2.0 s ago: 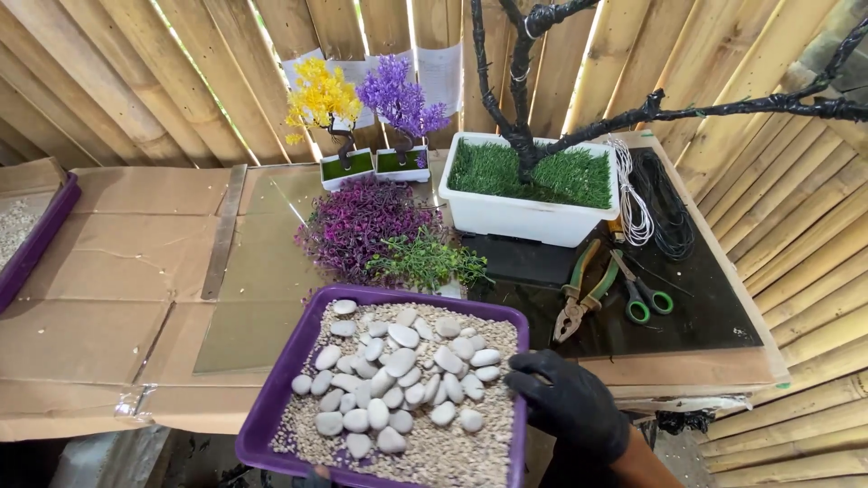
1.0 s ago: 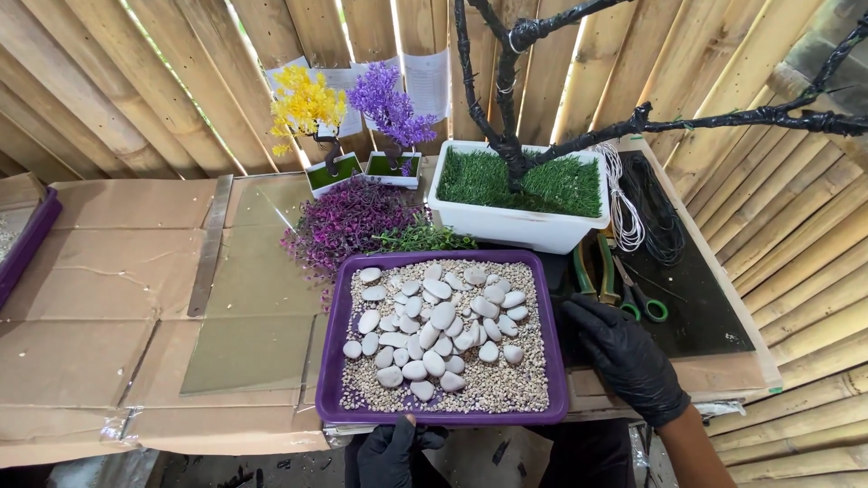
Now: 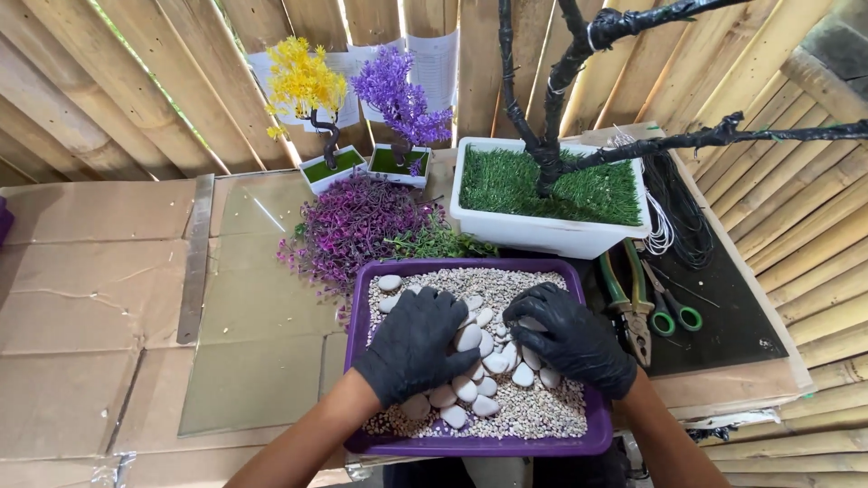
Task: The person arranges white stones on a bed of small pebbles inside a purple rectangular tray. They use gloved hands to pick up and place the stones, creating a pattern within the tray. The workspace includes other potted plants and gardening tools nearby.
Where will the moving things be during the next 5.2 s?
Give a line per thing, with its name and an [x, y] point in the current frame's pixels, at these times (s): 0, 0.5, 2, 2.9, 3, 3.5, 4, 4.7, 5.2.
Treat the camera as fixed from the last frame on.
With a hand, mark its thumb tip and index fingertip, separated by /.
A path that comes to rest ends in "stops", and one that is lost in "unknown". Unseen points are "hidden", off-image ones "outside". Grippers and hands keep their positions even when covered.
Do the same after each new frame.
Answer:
long oval white stone: hidden hidden hidden hidden hidden hidden [581, 330] [600, 266] [614, 219]
left hand: [483, 355]/[462, 319] [452, 340]/[439, 336] [485, 344]/[470, 332] [511, 315]/[499, 304] [520, 321]/[509, 298] [486, 328]/[476, 311] [524, 334]/[513, 319] [512, 339]/[515, 308] [515, 336]/[515, 324]
right hand: [508, 333]/[508, 317] [531, 311]/[512, 296] [561, 355]/[546, 310] [559, 353]/[551, 316] [559, 350]/[551, 312] [554, 359]/[545, 325] [574, 337]/[559, 321] [559, 335]/[554, 311] [624, 217]/[612, 205]

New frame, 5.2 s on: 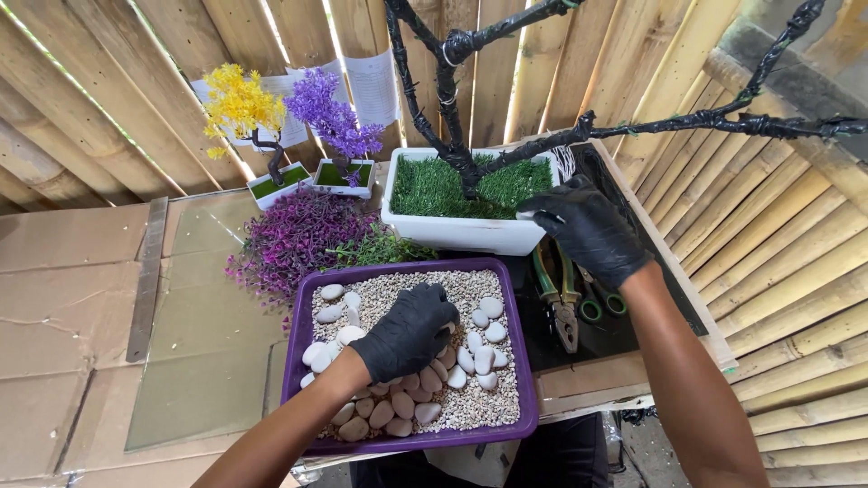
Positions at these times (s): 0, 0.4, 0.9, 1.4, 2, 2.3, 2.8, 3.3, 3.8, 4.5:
long oval white stone: [526, 214] [527, 213] [527, 170] [519, 170] [527, 173] stops
small oval white stone: hidden hidden hidden hidden hidden hidden [466, 295] [530, 184] [530, 182] [513, 210]
left hand: [453, 332]/[453, 321] [451, 332]/[446, 324] [451, 328]/[450, 315] [449, 326]/[450, 307] [445, 331]/[444, 319] [445, 314]/[448, 302] [449, 307]/[446, 279] [431, 341]/[439, 322] [428, 344]/[434, 330] [420, 360]/[422, 332]
right hand: [534, 212]/[522, 202] [525, 215]/[516, 209] [526, 164]/[531, 157] [525, 179]/[519, 162] [538, 167]/[537, 158] [544, 172]/[543, 170] [475, 298]/[463, 276] [544, 173]/[533, 164] [535, 181]/[540, 175] [520, 213]/[514, 202]

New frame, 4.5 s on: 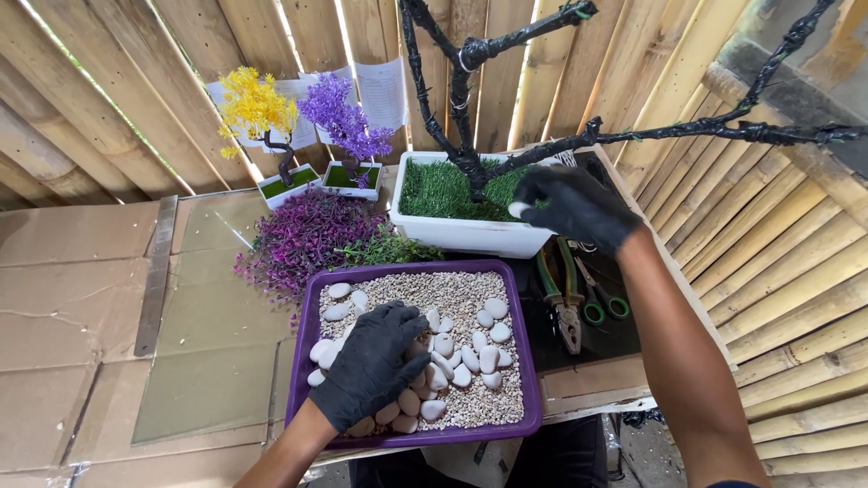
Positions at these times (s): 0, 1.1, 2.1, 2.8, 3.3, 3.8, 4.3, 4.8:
small oval white stone: [519, 209] [478, 323] hidden hidden hidden hidden hidden hidden
rounded white stone: hidden hidden hidden [458, 322] [479, 289] stops
left hand: [426, 354]/[428, 327] [425, 320]/[434, 298] [390, 319]/[401, 302] [416, 352]/[417, 324] [400, 378]/[386, 349] [427, 373]/[420, 343] [440, 381]/[436, 360] [437, 392]/[431, 361]
right hand: [526, 212]/[520, 202] [481, 325]/[473, 313] [442, 384]/[410, 369] [452, 331]/[458, 315] [494, 291]/[490, 281] [493, 374]/[474, 339] [481, 361]/[474, 352] [477, 326]/[476, 316]

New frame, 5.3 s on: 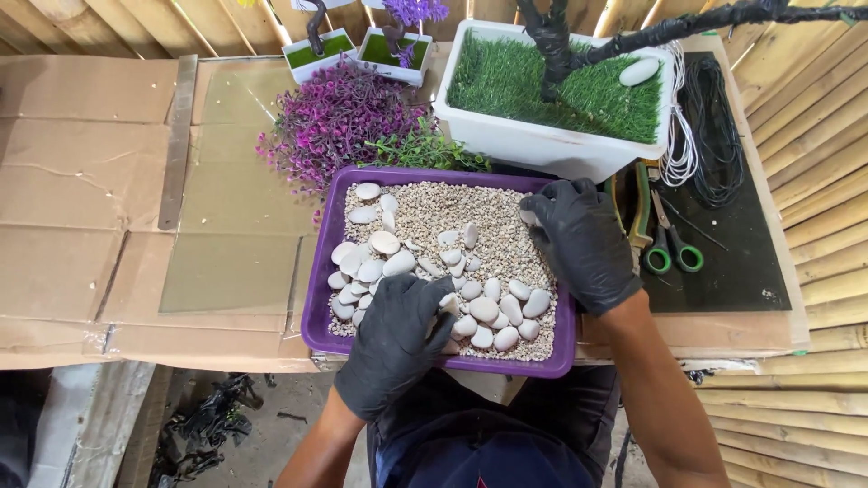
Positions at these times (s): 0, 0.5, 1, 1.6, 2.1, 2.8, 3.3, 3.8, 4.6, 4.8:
oval white stone: hidden hidden hidden hidden [448, 281] [495, 207] [518, 202] stops
oval white stone: hidden hidden hidden hidden hidden hidden [443, 271] [534, 244] stops
left hand: [449, 317]/[452, 286] [442, 306]/[426, 315] [401, 312]/[405, 278] [410, 299]/[414, 280] [444, 288]/[445, 272] [401, 274]/[391, 239] [436, 272]/[435, 261] [395, 260]/[387, 231] [457, 309]/[461, 273] [455, 332]/[454, 304]
right hand: [531, 233]/[524, 207] [471, 284]/[466, 271] [480, 281]/[470, 269] [453, 321]/[443, 315] [454, 289]/[443, 259] [495, 231]/[485, 213] [451, 277]/[444, 248] [524, 253]/[522, 223] [541, 231]/[546, 196] [507, 301]/[501, 268]

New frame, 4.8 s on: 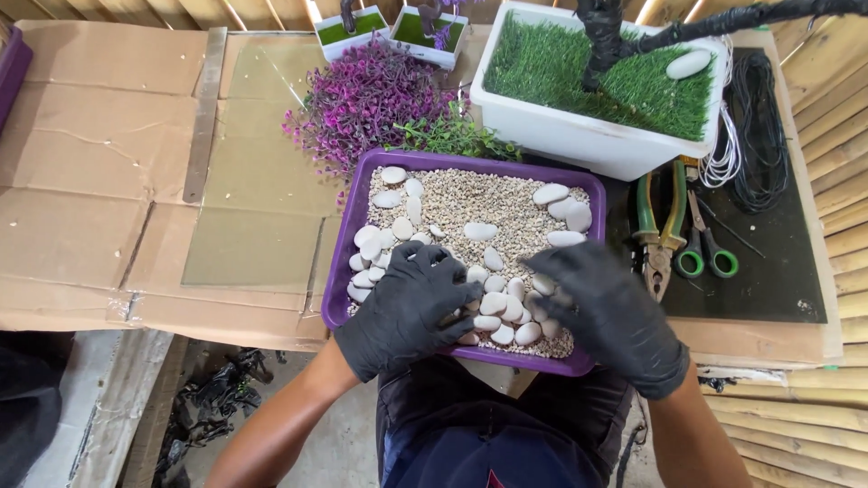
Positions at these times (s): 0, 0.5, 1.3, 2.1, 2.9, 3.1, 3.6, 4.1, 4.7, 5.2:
flat oblong white stone: [480, 230] [480, 230] [480, 230] [480, 230] [480, 230] [498, 257] hidden hidden hidden hidden
left hand: [476, 324]/[476, 295] [473, 311]/[466, 267] [431, 273]/[415, 265] [467, 327]/[452, 306] [471, 249]/[471, 221] [482, 262]/[480, 249] [431, 274]/[436, 238] [436, 256]/[440, 236] [470, 325]/[460, 295] [456, 305]/[448, 277]
right hand: [532, 296]/[528, 262] [488, 310]/[488, 290] [523, 345]/[544, 312] [526, 342]/[530, 311] [487, 280]/[491, 266] [502, 273]/[496, 252] [517, 265]/[518, 255] [535, 299]/[538, 291] [488, 325]/[495, 293] [482, 317]/[486, 301]

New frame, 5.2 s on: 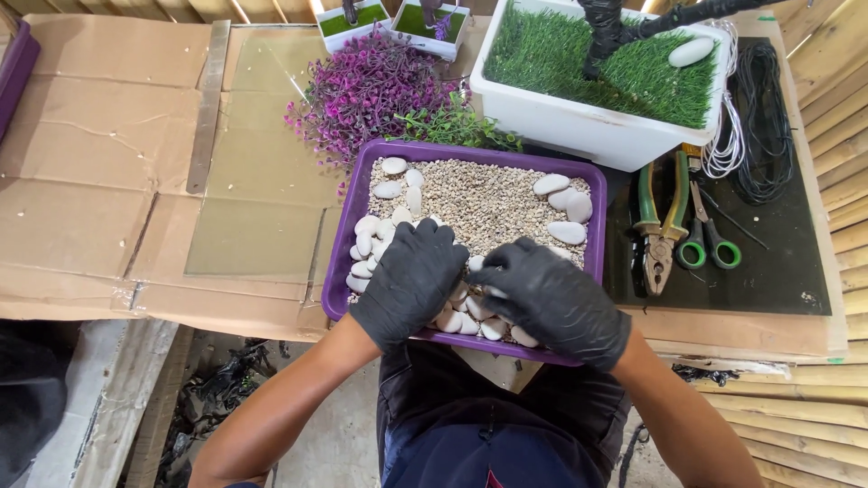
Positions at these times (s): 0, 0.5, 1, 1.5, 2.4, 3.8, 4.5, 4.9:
teardrop white stone: hidden hidden hidden hidden hidden [527, 283] [520, 217] [520, 217]
left hand: [456, 296]/[448, 268] [444, 263]/[438, 247] [461, 324]/[447, 309] [428, 286]/[433, 269] [470, 306]/[458, 292] [511, 281]/[509, 279] [486, 319]/[480, 296] [532, 325]/[537, 306]
right hand: [482, 306]/[486, 291] [475, 322]/[484, 301] [493, 305]/[483, 284] [480, 330]/[489, 310] [539, 329]/[530, 289] [516, 292]/[519, 267] [560, 318]/[563, 302] [569, 290]/[575, 279]

